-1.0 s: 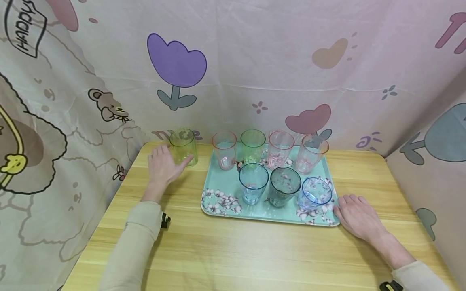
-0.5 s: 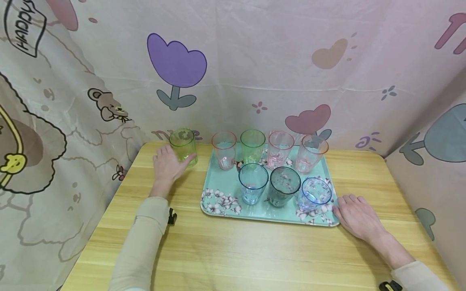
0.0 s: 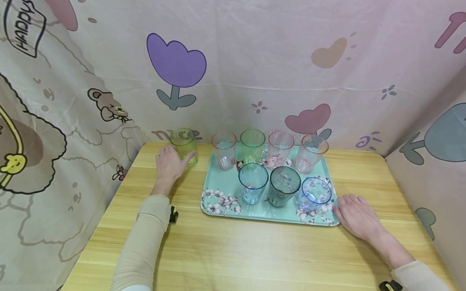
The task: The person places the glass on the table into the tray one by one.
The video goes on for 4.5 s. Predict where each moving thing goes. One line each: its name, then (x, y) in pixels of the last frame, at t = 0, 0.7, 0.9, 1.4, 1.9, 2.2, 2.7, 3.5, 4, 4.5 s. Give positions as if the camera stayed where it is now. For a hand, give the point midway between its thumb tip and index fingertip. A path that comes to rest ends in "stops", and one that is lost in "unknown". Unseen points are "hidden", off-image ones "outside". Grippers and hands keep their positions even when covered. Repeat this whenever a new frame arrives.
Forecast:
yellow-green translucent glass: (184, 147) (185, 147) (185, 147) (187, 149) (188, 151) (189, 153) (191, 157) (196, 166) (201, 172) (211, 178)
left hand: (176, 150) (177, 152) (177, 152) (178, 153) (178, 158) (178, 160) (180, 166) (183, 172) (191, 179) (202, 185)

